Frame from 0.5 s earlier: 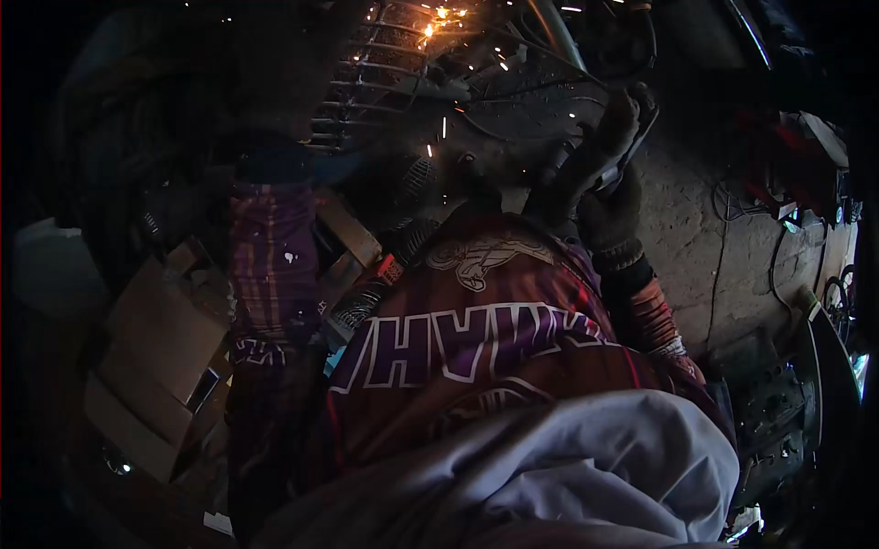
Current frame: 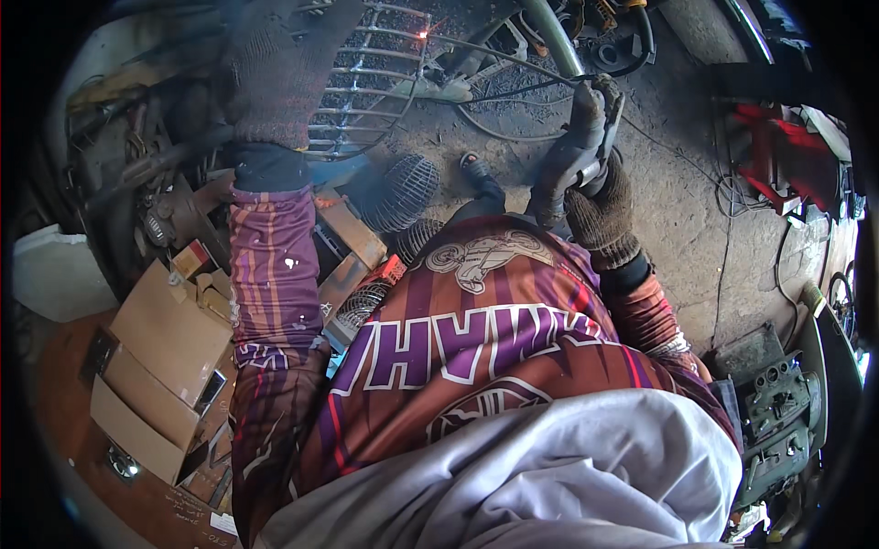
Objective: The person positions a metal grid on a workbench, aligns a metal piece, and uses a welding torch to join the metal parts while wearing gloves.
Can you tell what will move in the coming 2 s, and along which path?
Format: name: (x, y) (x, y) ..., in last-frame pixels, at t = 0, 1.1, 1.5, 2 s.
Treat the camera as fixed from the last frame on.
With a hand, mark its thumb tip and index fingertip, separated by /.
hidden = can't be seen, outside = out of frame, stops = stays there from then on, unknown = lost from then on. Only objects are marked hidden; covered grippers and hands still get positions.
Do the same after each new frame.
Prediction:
left hand: (362, 2)/outside (342, 25)/(312, 6) (341, 17)/outside (348, 16)/outside

